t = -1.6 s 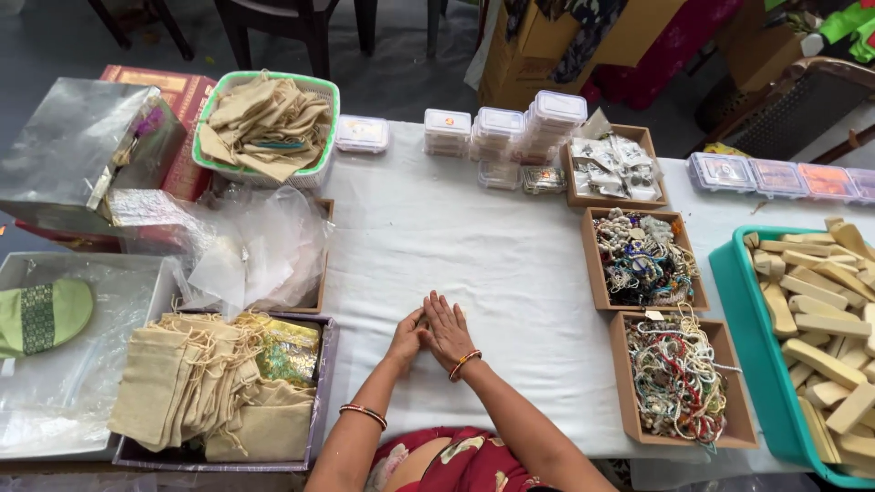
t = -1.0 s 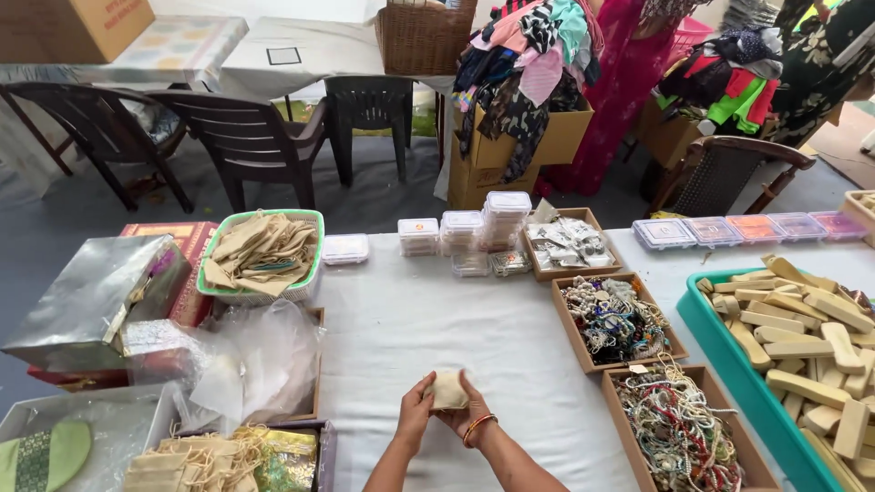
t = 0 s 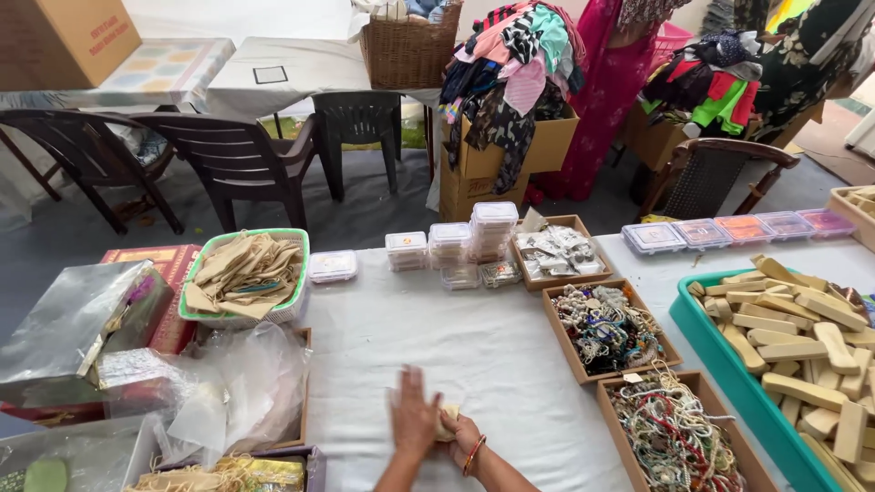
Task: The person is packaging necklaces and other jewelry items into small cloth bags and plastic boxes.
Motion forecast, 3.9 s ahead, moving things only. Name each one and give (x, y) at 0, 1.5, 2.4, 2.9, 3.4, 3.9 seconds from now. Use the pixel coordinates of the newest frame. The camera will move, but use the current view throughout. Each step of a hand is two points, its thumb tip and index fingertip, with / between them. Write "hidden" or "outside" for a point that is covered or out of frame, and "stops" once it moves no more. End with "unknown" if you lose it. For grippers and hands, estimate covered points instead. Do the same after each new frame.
small beige cloth pouch: (446, 421) (433, 418) (426, 432) (434, 421) (429, 410) (435, 414)
left hand: (437, 395)/(413, 370) (425, 407)/(422, 406) (423, 410)/(428, 422) (427, 407)/(425, 420) (417, 392)/(423, 402) (424, 412)/(419, 418)
right hand: (441, 407)/(429, 407) (429, 428)/(433, 392) (429, 412)/(427, 395) (443, 397)/(448, 375) (443, 422)/(436, 413) (431, 436)/(449, 387)

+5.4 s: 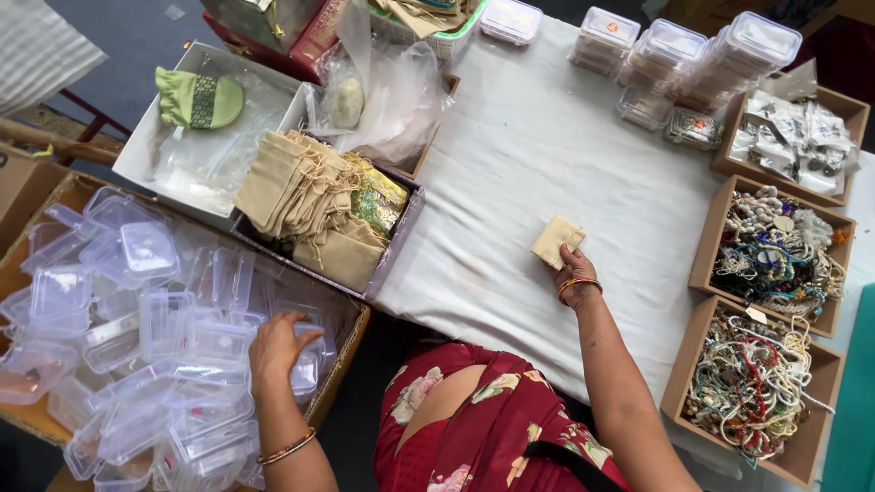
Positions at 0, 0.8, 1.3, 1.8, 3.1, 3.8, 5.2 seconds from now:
small beige cloth pouch: (556, 242) (547, 247) (540, 250) (517, 234) hidden hidden hidden
clear plastic box with orange sticker: hidden (481, 278) (508, 225) (526, 229) (526, 241) (522, 240) (790, 27)
left hand: (320, 335)/(301, 313) (456, 246)/(444, 244) (492, 203)/(485, 205) (500, 237)/(508, 217) (511, 259)/(516, 232) (505, 255)/(511, 241) (499, 253)/(496, 239)
right hand: (564, 244)/(558, 237) (554, 246)/(549, 241) (547, 253)/(538, 245) (529, 249)/(525, 239) (526, 260)/(545, 240) (535, 259)/(536, 255) (790, 47)/(801, 35)

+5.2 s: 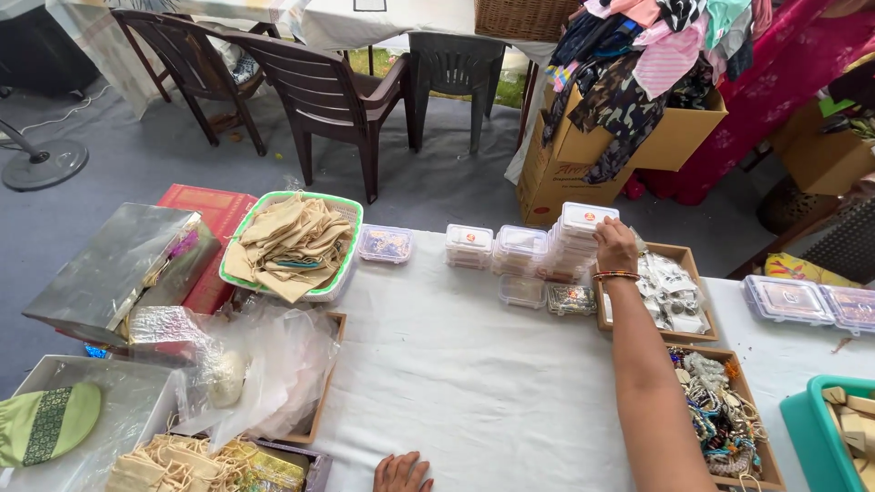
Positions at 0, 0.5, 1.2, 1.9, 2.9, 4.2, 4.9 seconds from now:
cream bead necklace with tag: hidden hidden hidden hidden (557, 438) (472, 433) (478, 435)
left hand: (433, 479)/(425, 463) (431, 482)/(426, 463) outside (431, 491)/(420, 451) outside/(423, 455) (425, 464)/(419, 455) (426, 464)/(427, 448)
right hand: (596, 233)/(599, 224) (576, 266)/(587, 246) outside outside (617, 401)/(614, 394) (516, 422)/(521, 405) (509, 436)/(516, 433)

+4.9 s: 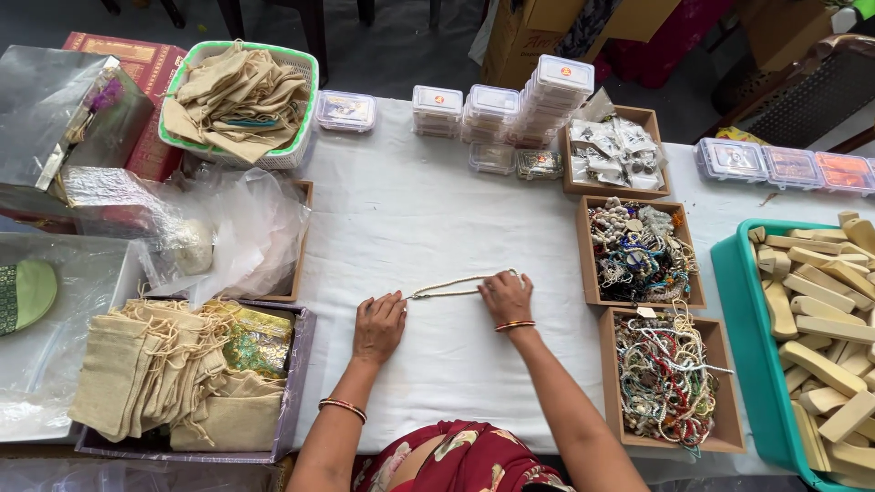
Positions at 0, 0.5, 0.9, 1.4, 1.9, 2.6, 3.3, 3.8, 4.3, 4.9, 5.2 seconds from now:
left hand: (404, 313)/(404, 300) (405, 310)/(426, 289) (407, 312)/(410, 306) (409, 306)/(406, 288) (412, 306)/(408, 287) (407, 306)/(404, 285) stops
right hand: (479, 286)/(485, 284) (475, 295)/(479, 294) (479, 275)/(486, 265) (451, 297)/(460, 293) (423, 304)/(425, 277) (479, 274)/(505, 249) (475, 272)/(501, 250) (494, 277)/(522, 255) (457, 293)/(472, 261) (487, 279)/(511, 254) (398, 312)/(405, 277)

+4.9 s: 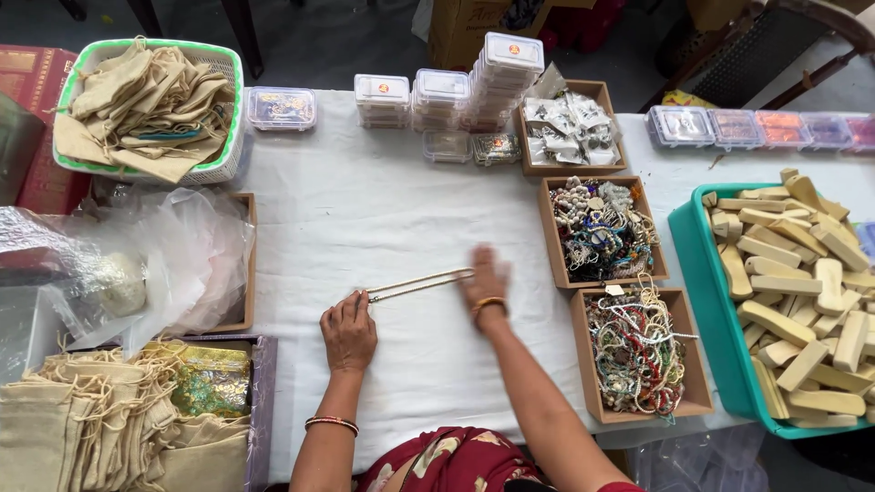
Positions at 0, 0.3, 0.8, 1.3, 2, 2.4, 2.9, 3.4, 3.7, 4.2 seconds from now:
left hand: (367, 315)/(364, 292) (368, 316)/(365, 293) (368, 316)/(364, 294) (367, 316)/(363, 294) (370, 313)/(365, 291) (394, 322)/(388, 298) (375, 308)/(354, 291) (389, 314)/(373, 295) stops
right hand: (455, 274)/(477, 246) (366, 320)/(370, 283) (377, 323)/(386, 280) (386, 320)/(396, 279) (440, 292)/(459, 262) (389, 312)/(393, 303) (469, 275)/(475, 273) (379, 309)/(380, 278) (416, 288)/(429, 255) (441, 284)/(465, 255)

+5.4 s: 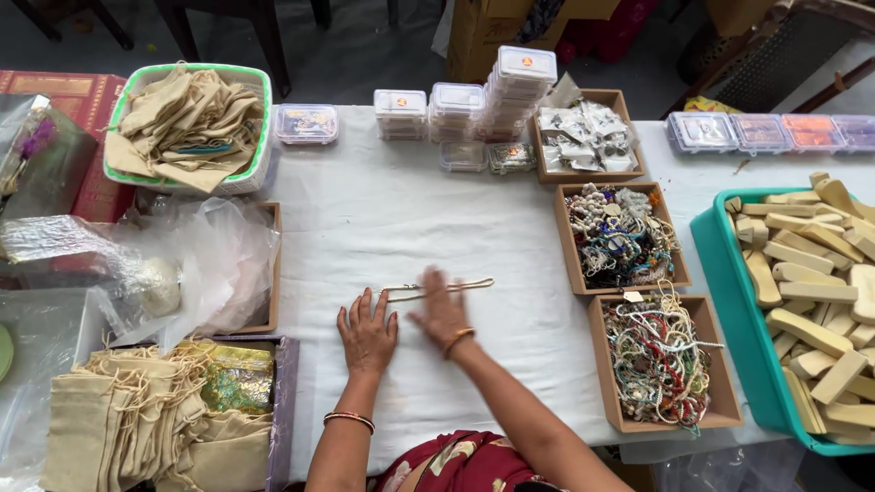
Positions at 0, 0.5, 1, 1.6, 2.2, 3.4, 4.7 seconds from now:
cream bead necklace with tag: (437, 290) (434, 292) (437, 303) (424, 310) (430, 311) (437, 316) (450, 326)
left hand: (395, 314)/(383, 291) (394, 318)/(382, 301) (406, 302)/(406, 293) (384, 327)/(381, 322) (387, 325)/(382, 321) (409, 308)/(408, 322) (443, 310)/(446, 313)
right hand: (408, 312)/(426, 274) (462, 298)/(475, 271) (432, 332)/(437, 315) (423, 336)/(428, 294) (454, 318)/(465, 280) (461, 295)/(455, 297) (453, 304)/(456, 299)

